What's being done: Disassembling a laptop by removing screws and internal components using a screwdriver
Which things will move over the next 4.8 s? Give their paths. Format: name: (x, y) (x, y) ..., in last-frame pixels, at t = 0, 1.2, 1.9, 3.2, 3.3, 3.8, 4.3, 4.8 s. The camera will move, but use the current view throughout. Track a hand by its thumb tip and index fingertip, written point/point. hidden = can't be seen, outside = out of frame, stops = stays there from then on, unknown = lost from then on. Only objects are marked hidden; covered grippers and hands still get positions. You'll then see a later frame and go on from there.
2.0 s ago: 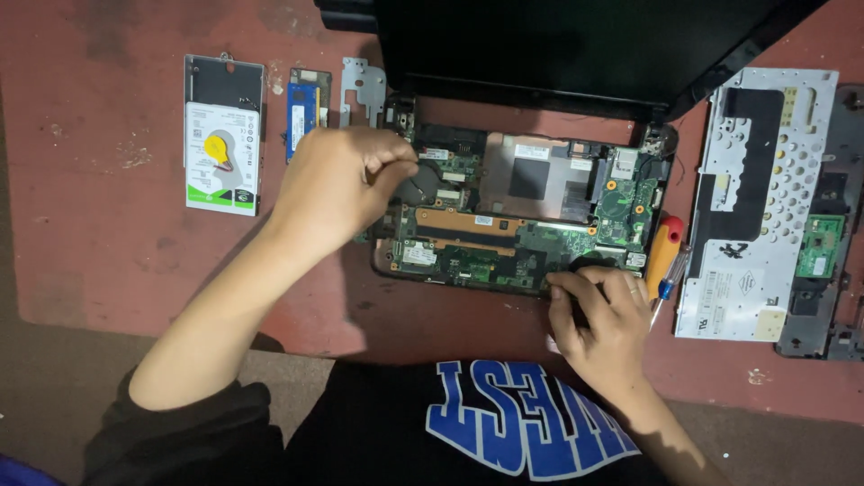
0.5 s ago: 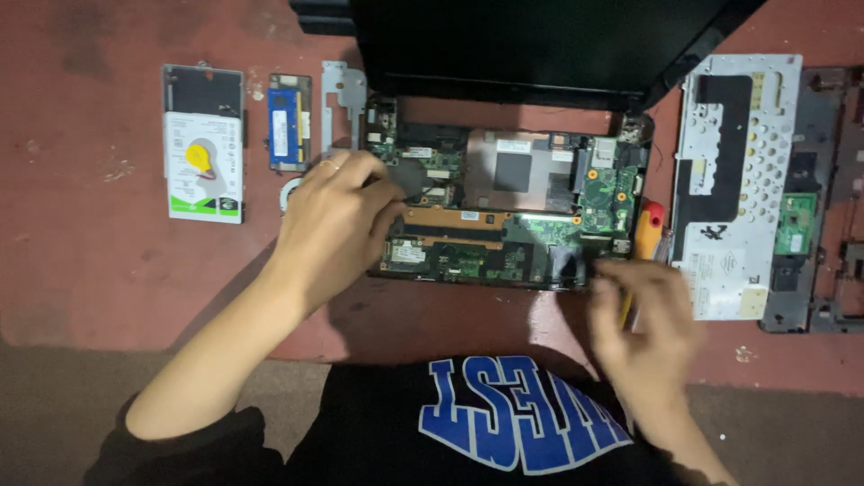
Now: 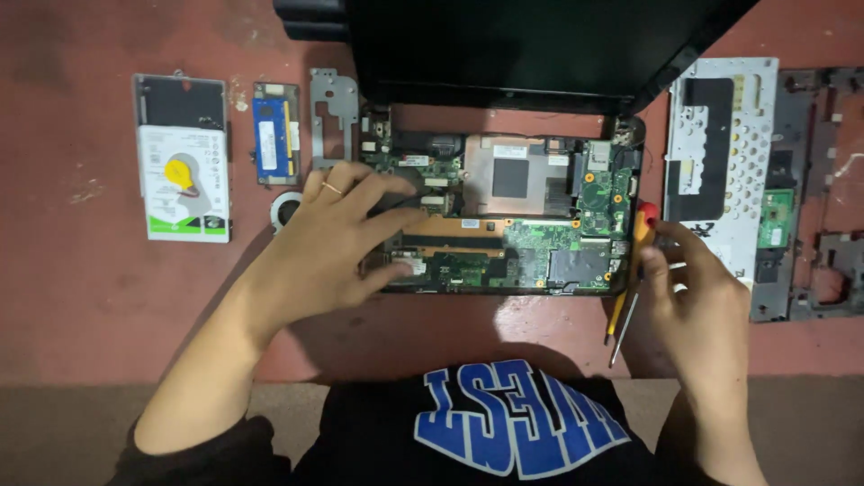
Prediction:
yellow screwdriver with red cap: (637, 257) (594, 281) (491, 296) (449, 302) (461, 305) (472, 303) (415, 273) (402, 284)
left hand: (406, 268)/(421, 215) (402, 296)/(430, 228) (397, 296)/(408, 243) (401, 294)/(403, 240) (401, 292)/(403, 239) (399, 292)/(399, 238) (401, 294)/(402, 235) (408, 278)/(407, 213)
right hand: (641, 253)/(656, 226) (599, 298)/(649, 282) (498, 327)/(516, 313) (466, 316)/(448, 318) (472, 321)/(463, 304) (474, 322)/(474, 290) (417, 283)/(429, 261) (444, 311)/(439, 314)

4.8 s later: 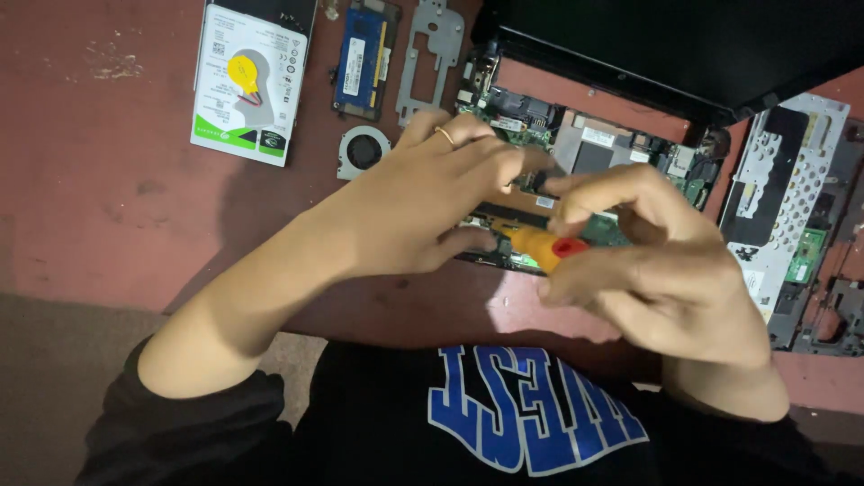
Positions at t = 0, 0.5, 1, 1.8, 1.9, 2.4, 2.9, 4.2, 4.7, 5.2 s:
yellow screwdriver with red cap: (537, 244) (536, 244) (549, 236) (554, 250) (554, 229) (538, 234) (545, 227) (606, 245) (678, 230) (578, 208)
left hand: (492, 245)/(519, 175) (535, 264)/(531, 219) (536, 258)/(545, 219) (540, 254)/(541, 216) (533, 244)/(553, 213) (522, 242)/(546, 209) (532, 240)/(542, 226) (493, 226)/(488, 210) (377, 196)/(381, 194) (303, 183)/(303, 179)
right hand: (582, 280)/(566, 284) (558, 256)/(543, 218) (565, 259)/(562, 217) (534, 278)/(548, 226) (560, 251)/(564, 202) (556, 253)/(546, 206) (565, 245)/(555, 206) (626, 266)/(623, 256) (677, 249)/(804, 219) (557, 217)/(629, 205)

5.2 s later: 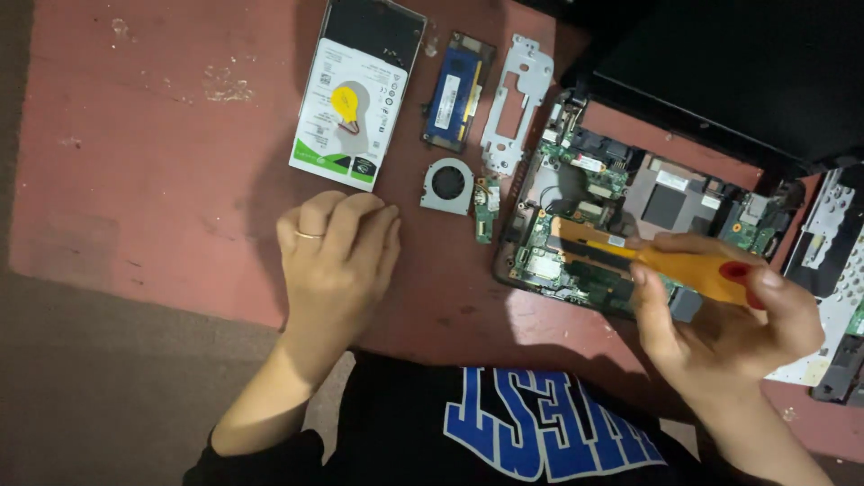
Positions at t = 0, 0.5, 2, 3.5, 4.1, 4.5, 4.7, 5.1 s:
yellow screwdriver with red cap: (679, 266) (650, 293) (590, 294) (620, 286) (645, 275) (626, 285) (635, 267) (626, 296)
left hand: (391, 212)/(392, 209) (385, 221)/(393, 203) (376, 225)/(393, 208) (614, 301)/(616, 263) (600, 260)/(628, 246) (601, 289)/(622, 264) (601, 298)/(643, 228) (610, 317)/(619, 269)
right hand: (645, 266)/(751, 277) (613, 284)/(712, 322) (558, 290)/(586, 302) (621, 308)/(661, 289) (657, 296)/(672, 274) (598, 325)/(663, 267) (649, 277)/(732, 253) (587, 310)/(673, 290)

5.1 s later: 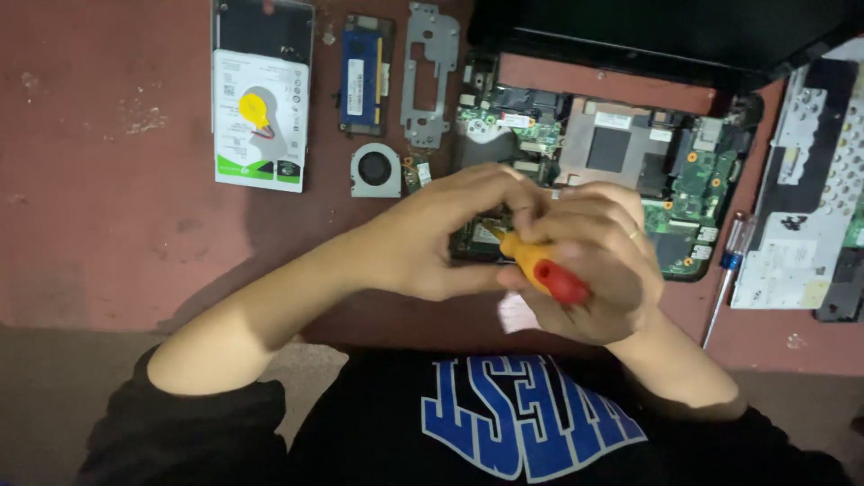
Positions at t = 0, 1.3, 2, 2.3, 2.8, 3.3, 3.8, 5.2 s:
yellow screwdriver with red cap: (531, 259) (552, 266) (652, 284) (617, 284) (609, 276) (614, 282) (647, 274) (768, 264)
left hand: (521, 283)/(531, 231) (513, 258)/(538, 235) (568, 271)/(560, 239) (554, 275)/(539, 231) (487, 259)/(485, 208) (485, 239)/(482, 211) (339, 228)/(341, 207) (462, 248)/(449, 203)
right hand: (505, 279)/(563, 246) (510, 277)/(537, 260) (558, 260)/(575, 234) (553, 264)/(575, 214) (546, 252)/(584, 235) (597, 262)/(663, 276) (671, 237)/(770, 255) (753, 254)/(779, 205)

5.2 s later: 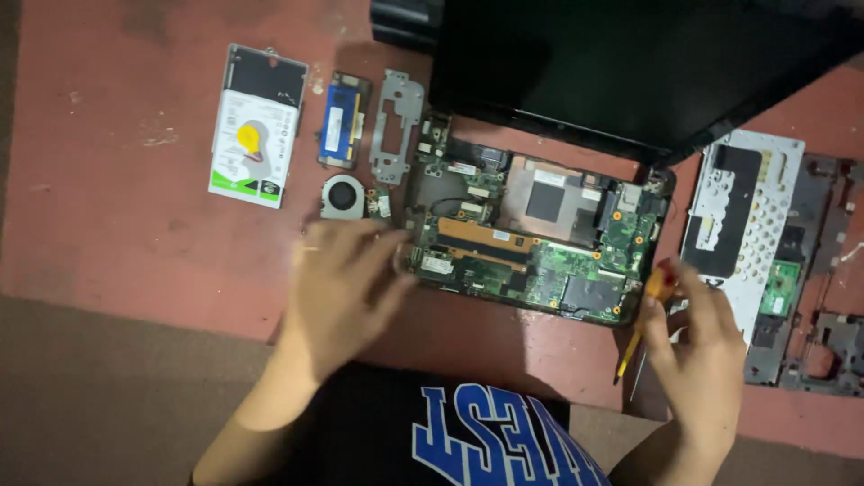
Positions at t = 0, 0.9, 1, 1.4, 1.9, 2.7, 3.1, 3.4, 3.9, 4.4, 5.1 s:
yellow screwdriver with red cap: (648, 308) (620, 307) (620, 307) (620, 307) (620, 307) (654, 308) (665, 316) (670, 329) (592, 311) (587, 313) (575, 298)
small wireless card with white label: (436, 265) (401, 251) (366, 258) (331, 256) (319, 241) stops
left hand: (405, 270)/(397, 231) (395, 254)/(386, 231) (361, 261)/(351, 242) (342, 286)/(343, 268) (338, 278)/(332, 253) (490, 312)/(509, 262) (505, 306)/(524, 267) (507, 304)/(524, 266) (495, 284)/(518, 266) (495, 287)/(522, 264) (493, 305)/(519, 278)
right hand: (657, 304)/(678, 264) (499, 312)/(514, 280) (499, 311)/(513, 279) (500, 309)/(512, 280) (580, 311)/(598, 296) (654, 316)/(681, 259) (653, 336)/(685, 276) (660, 338)/(743, 331) (588, 318)/(640, 327) (585, 321)/(635, 331) (567, 310)/(581, 292)

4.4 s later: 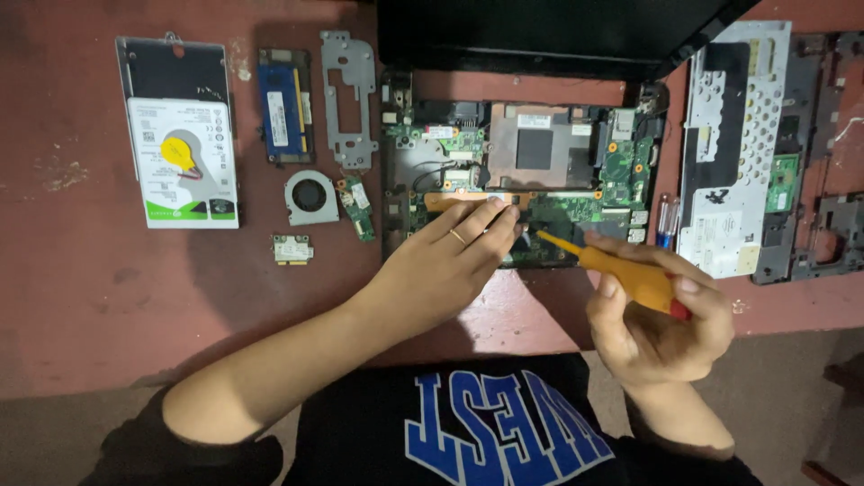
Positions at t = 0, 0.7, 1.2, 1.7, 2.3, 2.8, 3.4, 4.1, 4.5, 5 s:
yellow screwdriver with red cap: (621, 273) (603, 258) (605, 281) (614, 283) (622, 267) (631, 234) (635, 253) (618, 254) (659, 246) (686, 260)
left hand: (496, 256)/(520, 224) (498, 276)/(520, 241) (528, 306)/(538, 227) (578, 279)/(607, 258) (565, 261)/(601, 248) (588, 252)/(608, 223) (580, 261)/(595, 247) (584, 285)/(578, 217) (512, 227)/(516, 216) (509, 224)/(500, 219)
right hand: (608, 275)/(674, 278) (587, 267)/(598, 245) (586, 301)/(586, 282) (580, 309)/(590, 300) (596, 336)/(620, 261) (626, 255)/(644, 222) (619, 262)/(664, 239) (582, 272)/(635, 236) (628, 251)/(705, 232) (664, 251)/(747, 246)

